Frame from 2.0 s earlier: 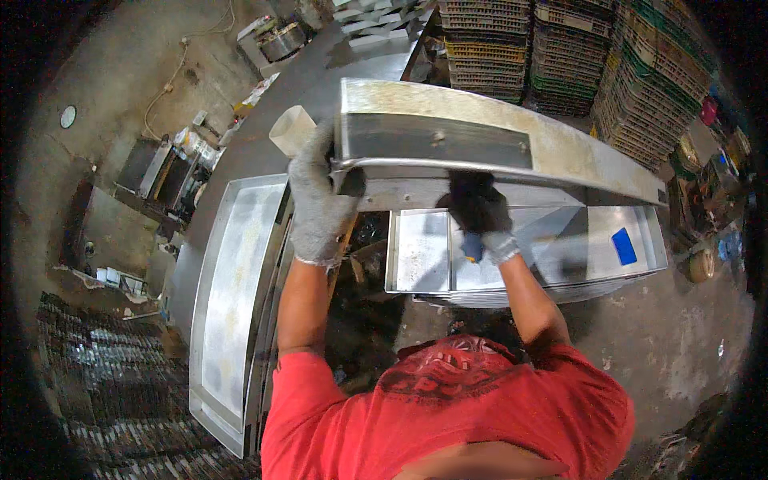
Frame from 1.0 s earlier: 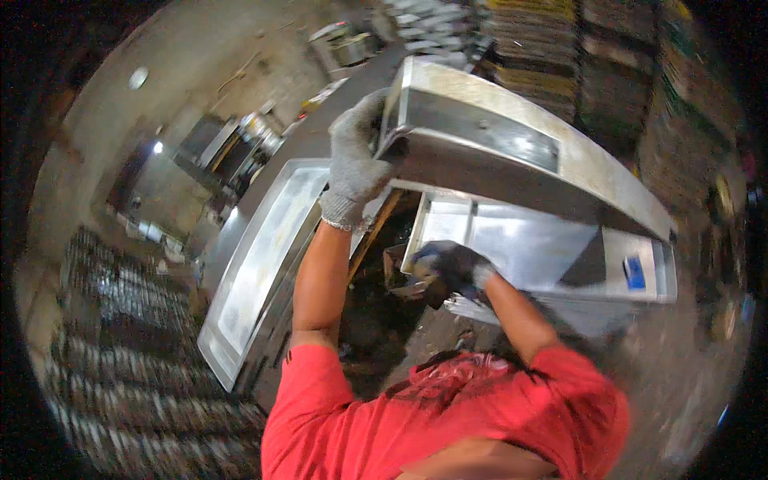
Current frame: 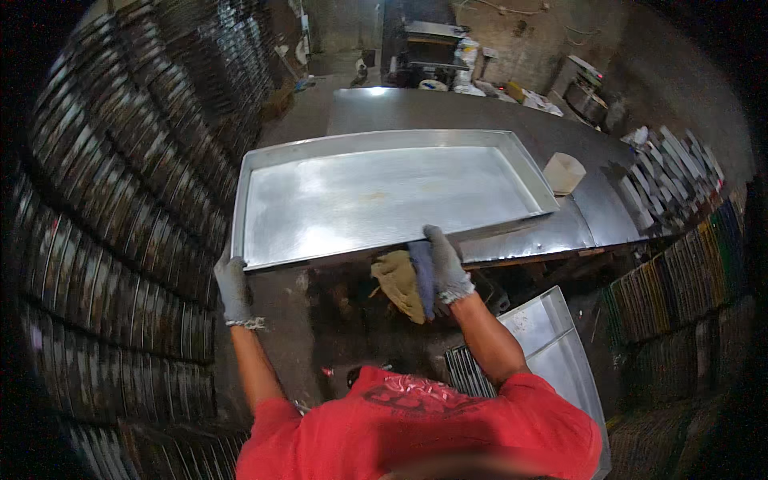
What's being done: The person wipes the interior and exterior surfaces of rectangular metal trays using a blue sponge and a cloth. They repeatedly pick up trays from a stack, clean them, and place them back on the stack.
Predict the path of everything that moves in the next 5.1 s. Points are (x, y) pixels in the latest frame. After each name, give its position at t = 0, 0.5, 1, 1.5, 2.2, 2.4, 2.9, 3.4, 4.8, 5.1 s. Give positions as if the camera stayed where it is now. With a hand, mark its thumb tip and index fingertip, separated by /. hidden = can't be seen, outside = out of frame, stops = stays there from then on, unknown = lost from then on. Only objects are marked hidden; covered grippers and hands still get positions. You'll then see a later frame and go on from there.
rectangular metal tray: (390, 194) (405, 169) (386, 164) (499, 201) stops
blue-grey and yellow cloth: (406, 282) (463, 328) (487, 435) (505, 438) (492, 445) (474, 454) (488, 445) (545, 379) (478, 309) (505, 309)
flat blue sponge: (565, 475) (565, 475) (565, 475) (565, 475) (565, 475) (565, 475) (565, 475) (565, 475) (556, 344) (522, 366)
left hand: (238, 261)/(237, 242) (446, 161)/(454, 141) (541, 208)/(540, 199) (519, 163)/(518, 158) (518, 198)/(535, 191) (503, 190)/(519, 193) (512, 202)/(511, 203) (574, 316)/(577, 317) (485, 301)/(486, 298) (507, 300)/(515, 302)
right hand: (427, 228)/(401, 241) (477, 296)/(479, 300) (524, 426)/(522, 429) (537, 426)/(536, 431) (523, 433)/(524, 436) (504, 443)/(507, 447) (519, 439)/(522, 441) (551, 394)/(551, 396) (550, 333)/(548, 340) (516, 364)/(513, 366)

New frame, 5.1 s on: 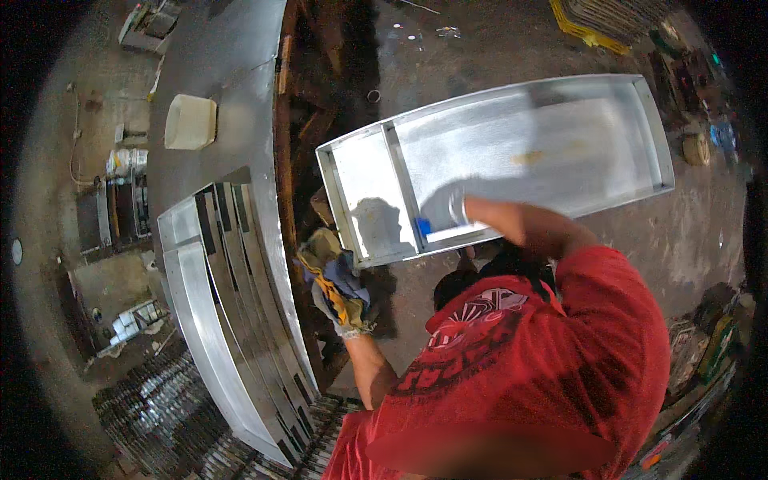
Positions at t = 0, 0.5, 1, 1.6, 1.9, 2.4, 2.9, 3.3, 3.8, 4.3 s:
rectangular metal tray: (528, 158) (528, 158) (563, 143) (616, 131) (607, 133) (574, 147) (556, 155) (533, 160) (531, 158) (525, 164)
blue-grey and yellow cloth: (334, 274) (404, 144) (478, 117) (622, 155) (630, 114) (596, 173) (606, 170) (506, 128) (387, 207) (382, 235)
flat blue sponge: (425, 224) (503, 180) (658, 162) (674, 176) (672, 171) (674, 167) (672, 167) (665, 167) (522, 197) (546, 145)
left hand: (320, 278)/(327, 251) (403, 140)/(399, 132) (485, 122)/(468, 116) (639, 171)/(639, 168) (638, 128)/(635, 127) (612, 194)/(616, 191) (638, 189)/(641, 183) (506, 139)/(501, 131) (386, 217)/(380, 202) (403, 162)/(398, 160)
right hand: (423, 219)/(427, 213) (506, 187)/(507, 184) (653, 167)/(655, 166) (674, 183)/(671, 180) (672, 176)/(665, 176) (673, 168)/(669, 169) (672, 167)/(668, 167) (669, 164)/(671, 168) (519, 190)/(523, 181) (534, 141)/(533, 147)

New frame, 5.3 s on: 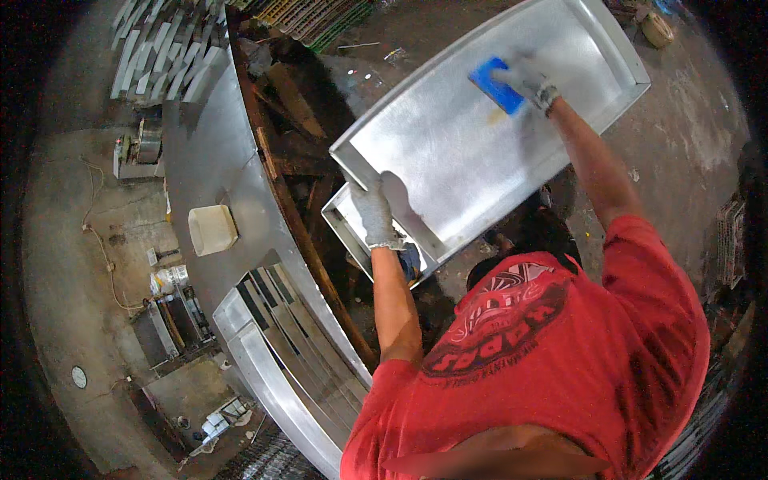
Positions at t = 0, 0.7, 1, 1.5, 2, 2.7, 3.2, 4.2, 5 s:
rectangular metal tray: (486, 120) (475, 93) (503, 103) (519, 102) (558, 97) (370, 176) (302, 439) (282, 414) (282, 414)
flat blue sponge: (498, 85) (476, 122) (457, 144) (412, 177) (445, 174) (488, 172) (298, 385) (379, 268) (444, 249)
left hand: (379, 179)/(355, 167) (369, 182)/(309, 156) (392, 198)/(328, 173) (408, 193)/(337, 164) (412, 200)/(325, 177) (358, 356)/(333, 347) outside (336, 446)/(324, 448) (397, 286)/(364, 272)
right hand: (488, 76)/(491, 76) (472, 112)/(481, 110) (427, 138)/(425, 117) (402, 170)/(395, 142) (371, 196)/(349, 174) (491, 153)/(475, 147) (284, 391)/(298, 379) (381, 267)/(376, 258) (449, 250)/(445, 240)

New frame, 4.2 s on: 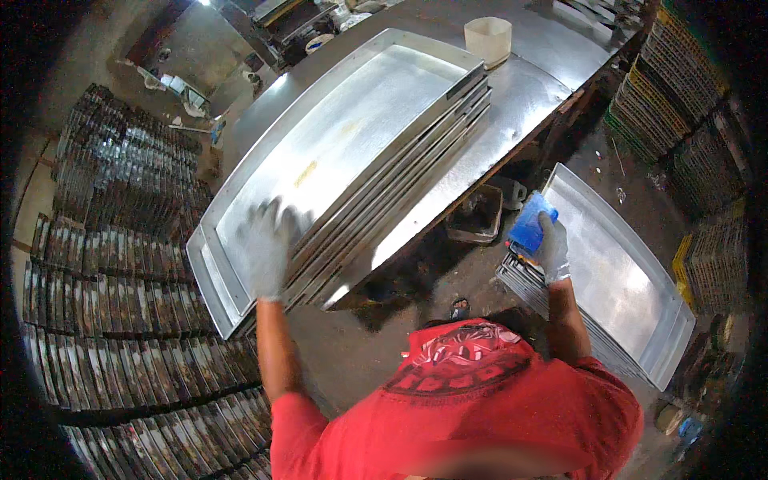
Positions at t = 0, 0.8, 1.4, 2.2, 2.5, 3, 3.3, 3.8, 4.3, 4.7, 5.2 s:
blue-grey and yellow cloth: (539, 240) (539, 240) (511, 245) (411, 234) (453, 224) (482, 245) (484, 247) (456, 243) (431, 239) (467, 251) (453, 259)
flat blue sponge: (532, 222) (586, 275) (624, 352) (603, 279) (549, 240) (544, 187) (528, 228) (512, 263) (481, 241) (498, 235) (505, 233)
left hand: (291, 222)/(275, 206) (580, 247)/(589, 217) (500, 267)/(517, 232) (410, 203)/(424, 198) (447, 204)/(462, 205) (483, 227)/(499, 232) (482, 226)/(496, 228) (446, 224)/(462, 224) (434, 222)/(429, 218) (477, 228)/(482, 234) (465, 242)/(469, 244)
right hand: (536, 224)/(538, 217) (591, 279)/(587, 274) (629, 351)/(626, 353) (605, 277)/(602, 281) (557, 243)/(556, 248) (547, 191)/(546, 197) (526, 219)/(529, 226) (506, 258)/(504, 258) (490, 235)/(484, 240) (507, 229)/(505, 238) (511, 226)/(510, 234)

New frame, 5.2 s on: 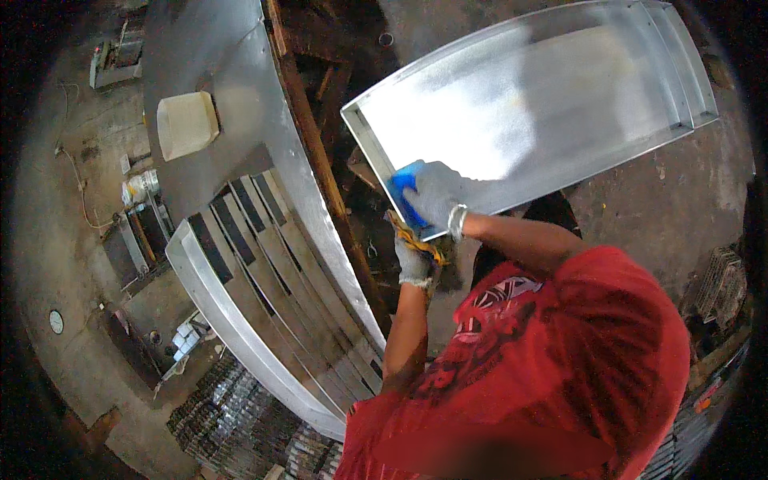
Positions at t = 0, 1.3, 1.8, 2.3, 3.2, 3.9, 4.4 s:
rectangular metal tray: (516, 114) (519, 109) (522, 105) (529, 102) (541, 97) (541, 97) (576, 73)
blue-grey and yellow cloth: (414, 240) (391, 153) (388, 151) (388, 150) (401, 166) (422, 101) (561, 40)
flat blue sponge: (409, 197) (446, 164) (406, 88) (398, 95) (432, 100) (632, 75) (675, 105)
left hand: (402, 225)/(407, 214) (375, 141)/(371, 143) (375, 144)/(369, 145) (377, 144)/(371, 144) (389, 161)/(397, 154) (422, 97)/(407, 89) (568, 24)/(556, 30)
right hand: (404, 188)/(415, 185) (449, 167)/(459, 162) (394, 103)/(406, 93) (382, 112)/(394, 95) (414, 93)/(421, 95) (632, 80)/(632, 71) (673, 107)/(674, 94)

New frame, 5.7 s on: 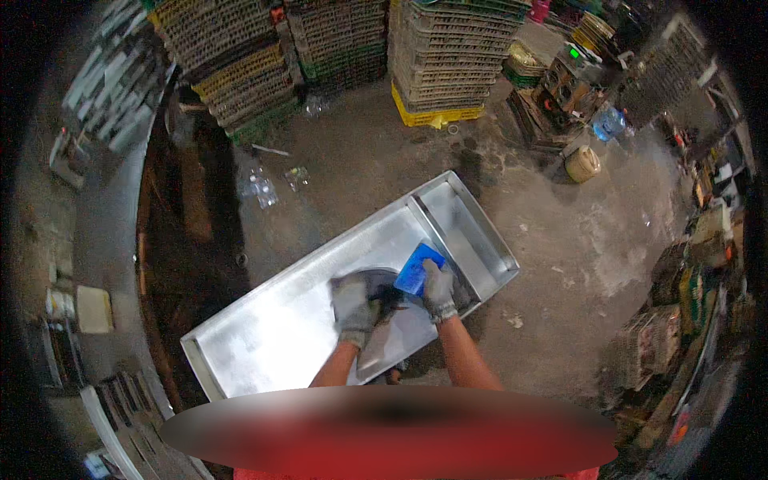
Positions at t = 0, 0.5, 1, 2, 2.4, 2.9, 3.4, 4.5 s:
rectangular metal tray: (330, 312) (330, 312) (330, 312) (366, 307) (373, 308) (377, 302) (377, 309) (297, 345)
blue-grey and yellow cloth: (366, 294) (341, 285) (342, 286) (320, 280) (391, 236) (368, 258) (424, 292) (254, 352)
flat blue sponge: (419, 269) (391, 224) (416, 262) (457, 276) (455, 273) (452, 275) (476, 277) (260, 383)
left hand: (380, 295)/(371, 280) (345, 287)/(332, 276) (346, 280)/(331, 273) (311, 257)/(313, 259) (395, 215)/(391, 212) (378, 230)/(361, 229) (447, 291)/(445, 287) (225, 347)/(207, 330)
right hand: (428, 257)/(429, 256) (403, 215)/(405, 219) (418, 258)/(419, 253) (453, 277)/(460, 261) (452, 279)/(457, 269) (450, 279)/(452, 276) (482, 277)/(480, 274) (259, 392)/(270, 387)

